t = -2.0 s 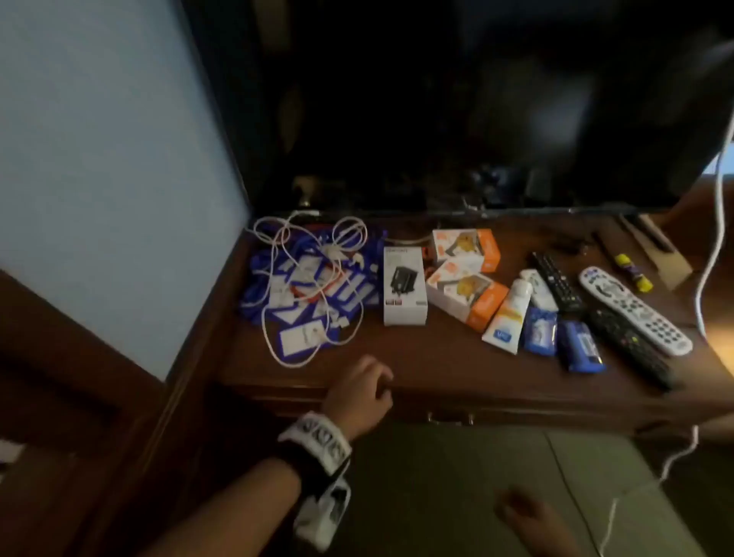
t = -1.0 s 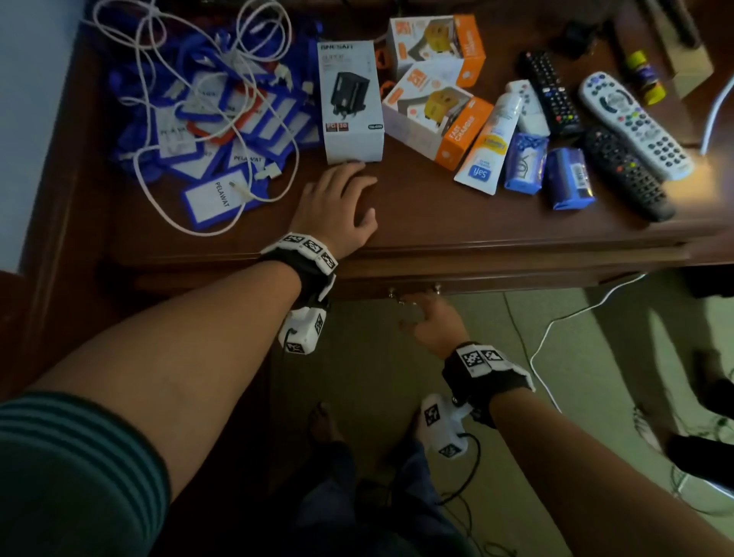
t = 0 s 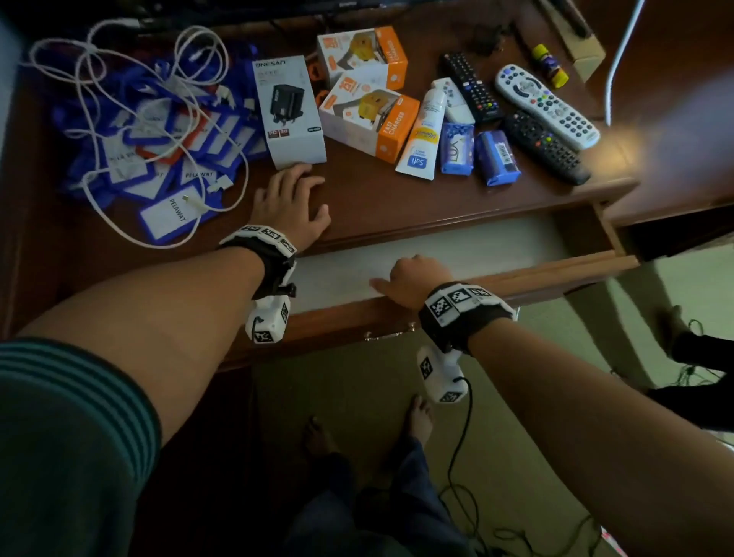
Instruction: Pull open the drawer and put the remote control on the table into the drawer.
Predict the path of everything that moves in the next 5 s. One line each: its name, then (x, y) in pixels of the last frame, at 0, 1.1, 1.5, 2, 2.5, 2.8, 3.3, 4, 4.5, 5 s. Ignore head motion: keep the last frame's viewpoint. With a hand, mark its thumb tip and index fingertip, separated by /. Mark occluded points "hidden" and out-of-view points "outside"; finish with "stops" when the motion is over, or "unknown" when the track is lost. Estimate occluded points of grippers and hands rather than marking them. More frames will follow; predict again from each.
wooden drawer: (378, 287) (454, 323) stops
large white remote control: (547, 106) (547, 106) (547, 106) (555, 103) (586, 145) (615, 199) (568, 291) (563, 298) (591, 315) (610, 323)
rounded black remote control: (546, 146) (546, 146) (546, 146) (537, 134) (547, 157) (569, 199) (534, 288) (517, 301) (547, 323) (569, 334)
left hand: (323, 212)/(314, 182) (361, 193)/(356, 195) (546, 155)/(540, 157) (579, 156)/(560, 139) (568, 201)/(568, 190) (574, 245)/(575, 214) (544, 326)/(528, 283) (521, 310)/(494, 273) (537, 337)/(516, 279) (560, 351)/(547, 287)
right hand: (371, 280)/(400, 291) (524, 263)/(524, 279) (592, 148)/(575, 144) (586, 152)/(568, 123) (587, 195)/(601, 179) (620, 252)/(618, 221) (545, 305)/(556, 305) (531, 304)/(545, 262) (560, 331)/(547, 286) (571, 310)/(565, 283)

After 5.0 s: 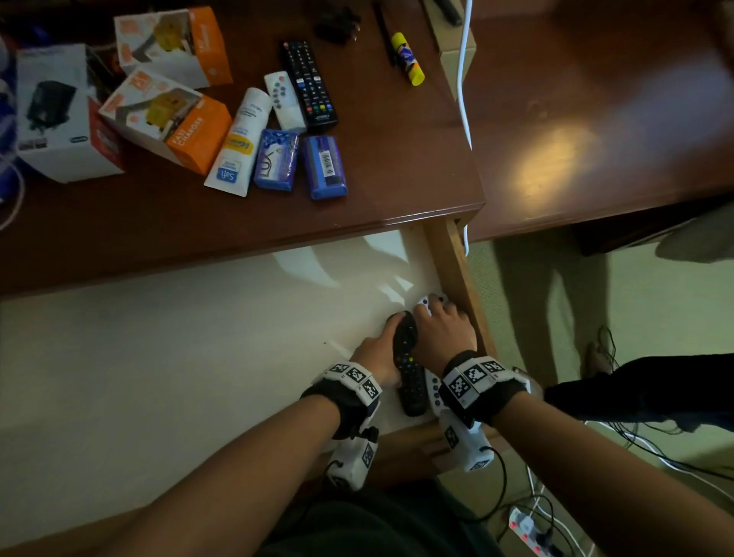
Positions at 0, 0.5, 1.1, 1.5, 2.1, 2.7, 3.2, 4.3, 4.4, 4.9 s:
large white remote control: (434, 358) (438, 366) (443, 368) (436, 330) stops
rounded black remote control: (408, 363) (411, 367) (414, 371) (410, 343) stops
rectangular black remote control: (309, 84) (309, 84) (309, 84) (309, 84) (318, 85) (399, 142) (417, 175) (381, 366) (379, 367) (378, 381)
small white remote control: (284, 101) (284, 101) (284, 101) (284, 101) (282, 86) (290, 77) (341, 45) (348, 343) (349, 345) (352, 373)
left hand: (403, 379)/(401, 309) (403, 393)/(390, 317) (409, 380)/(393, 321) (354, 212)/(353, 199) (310, 114)/(300, 94) (311, 120)/(284, 78) (357, 95)/(323, 34) (362, 371)/(339, 321) (364, 375)/(343, 331) (352, 376)/(333, 350)
right hand: (416, 337)/(418, 305) (415, 324)/(415, 315) (416, 326)/(411, 319) (355, 196)/(369, 197) (330, 134)/(326, 108) (414, 179)/(420, 160) (426, 212)/(439, 177) (367, 369)/(380, 311) (372, 368)/(376, 301) (377, 366)/(368, 329)

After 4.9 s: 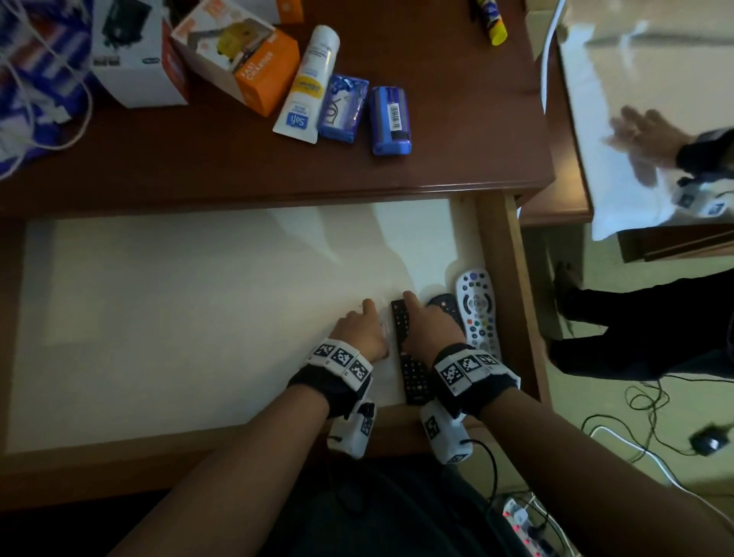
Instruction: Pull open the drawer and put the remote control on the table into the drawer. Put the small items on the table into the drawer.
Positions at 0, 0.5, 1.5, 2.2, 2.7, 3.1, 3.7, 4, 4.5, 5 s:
rectangular black remote control: (411, 350) (418, 353) (431, 346) stops
small white remote control: (385, 339) (395, 369) stops
black plug adapter: outside outside outside outside outside (405, 31) (359, 132) (324, 194) (367, 260) (402, 256)
yellow glue stick: (492, 21) (492, 21) (492, 21) outside (486, 35) (482, 64) (477, 109) hidden hidden hidden
black pen: outside outside outside outside outside (455, 11) (446, 89) (436, 77) (479, 151) (440, 246)
left hand: (385, 342)/(368, 314) (404, 371)/(391, 338) (432, 256)/(429, 239) outside (444, 21)/outside (435, 41)/(437, 30) (374, 136)/(387, 125) (330, 192)/(341, 186) (369, 255)/(361, 238) (404, 269)/(401, 238)
right hand: (412, 336)/(406, 298) (429, 333)/(413, 299) (437, 271)/(452, 277) (489, 37)/outside (468, 37)/(466, 2) (474, 45)/(465, 37) (484, 119)/(471, 103) (452, 94)/(461, 88) (484, 183)/(492, 175) (443, 271)/(451, 269)

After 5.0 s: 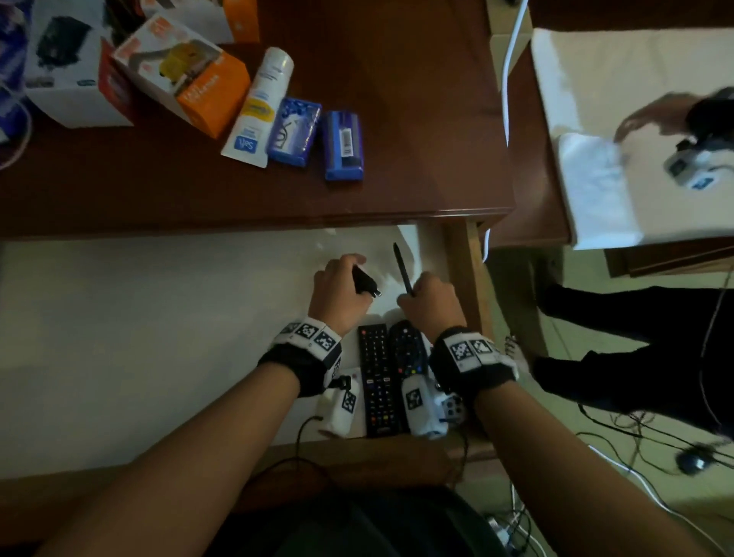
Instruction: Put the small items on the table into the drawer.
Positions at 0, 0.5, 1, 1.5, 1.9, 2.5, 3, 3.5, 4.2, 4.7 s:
black plug adapter: (364, 280) (373, 277) (365, 275) (364, 275) (364, 275) (365, 275) (403, 261) (429, 257) hidden hidden
yellow glue stick: hidden hidden (408, 239) (397, 241) (416, 237) (430, 248) (441, 258) stops
black pen: (403, 270) (391, 250) (390, 249) (388, 244) (407, 239) (421, 249) (432, 258) stops
blue Lux soap bar: (295, 131) (295, 131) (295, 131) (295, 131) (295, 131) (295, 131) (295, 131) (295, 131) (295, 131) (304, 145)
blue Lux soap bar: (344, 145) (344, 145) (344, 145) (344, 145) (344, 145) (344, 145) (344, 145) (344, 145) (344, 145) (348, 170)
left hand: (364, 294)/(362, 262) (362, 287)/(370, 257) (365, 293)/(359, 260) (372, 291)/(350, 260) (371, 291)/(354, 261) (368, 295)/(356, 261) (413, 281)/(401, 251) (430, 275)/(420, 243) (306, 193)/(314, 165) (308, 200)/(311, 142)
right hand: (404, 297)/(414, 294) (406, 271)/(412, 265) (411, 259)/(415, 227) (392, 271)/(410, 248) (416, 258)/(431, 233) (558, 235)/(551, 192) (462, 280)/(472, 278) (465, 281)/(474, 279) (351, 216)/(372, 179) (338, 232)/(346, 182)

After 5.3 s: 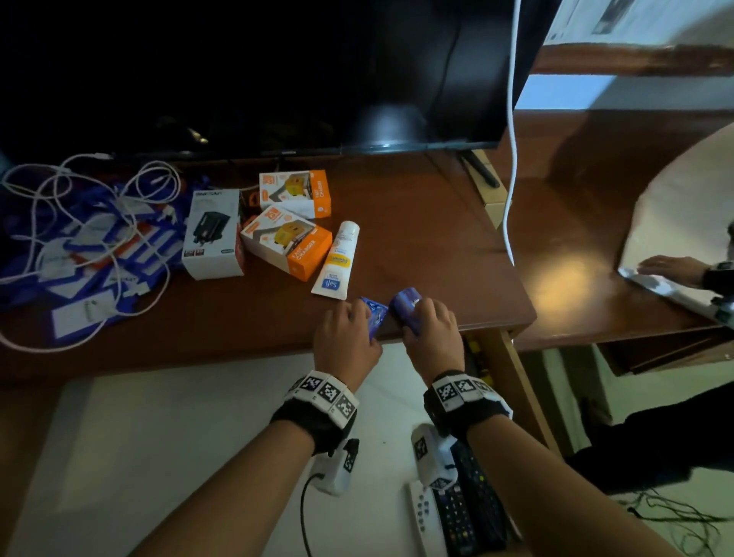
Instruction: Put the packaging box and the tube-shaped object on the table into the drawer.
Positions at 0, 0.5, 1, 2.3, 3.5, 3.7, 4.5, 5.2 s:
blue Lux soap bar: (372, 315) (355, 438) (372, 482) (401, 535) stops
blue Lux soap bar: (407, 307) (423, 432) (411, 449) (387, 471) (392, 465) stops
orange and white charger box: (287, 241) (287, 241) (287, 241) (287, 241) (287, 241) (287, 241) (294, 245) (316, 370)
white Safi tube: (337, 261) (337, 261) (337, 261) (337, 261) (337, 261) (337, 261) (346, 260) (400, 401)
left hand: (375, 338)/(366, 313) (375, 451)/(339, 413) (381, 510)/(357, 457) (405, 541)/(383, 511) (372, 432)/(356, 414) (329, 336)/(330, 327) (319, 279)/(292, 244) (340, 424)/(306, 367)
right hand: (407, 333)/(416, 317) (420, 445)/(426, 405) (410, 445)/(400, 422) (385, 447)/(385, 441) (390, 408)/(389, 401) (379, 351)/(375, 353) (328, 294)/(342, 276) (390, 434)/(399, 406)

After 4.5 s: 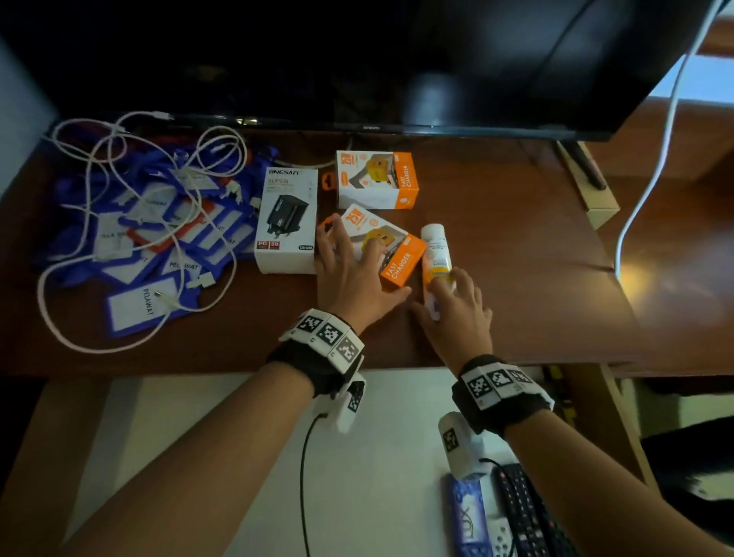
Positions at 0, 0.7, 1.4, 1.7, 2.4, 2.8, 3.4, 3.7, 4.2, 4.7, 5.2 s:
orange and white charger box: (378, 245) (415, 406) (380, 548) (377, 549) (384, 549) (394, 550) outside outside outside outside outside
white Safi tube: (436, 266) (488, 433) (423, 512) (422, 516) (435, 542) (436, 544) (420, 533) (414, 519) stops
left hand: (407, 288)/(377, 244) (444, 475)/(402, 399) outside/(379, 507) outside/(381, 503) outside/(378, 475) outside/(389, 473) outside/(393, 498) outside/(380, 494) outside/(372, 495) outside/(368, 489) (396, 332)/(385, 299)
right hand: (415, 306)/(429, 285) (496, 488)/(495, 448) (416, 528)/(431, 462) (410, 535)/(424, 486) (432, 529)/(422, 485) (437, 523)/(424, 488) (425, 535)/(427, 493) (460, 498)/(447, 461) (442, 536)/(416, 482) (439, 525)/(420, 482) (450, 331)/(437, 323)

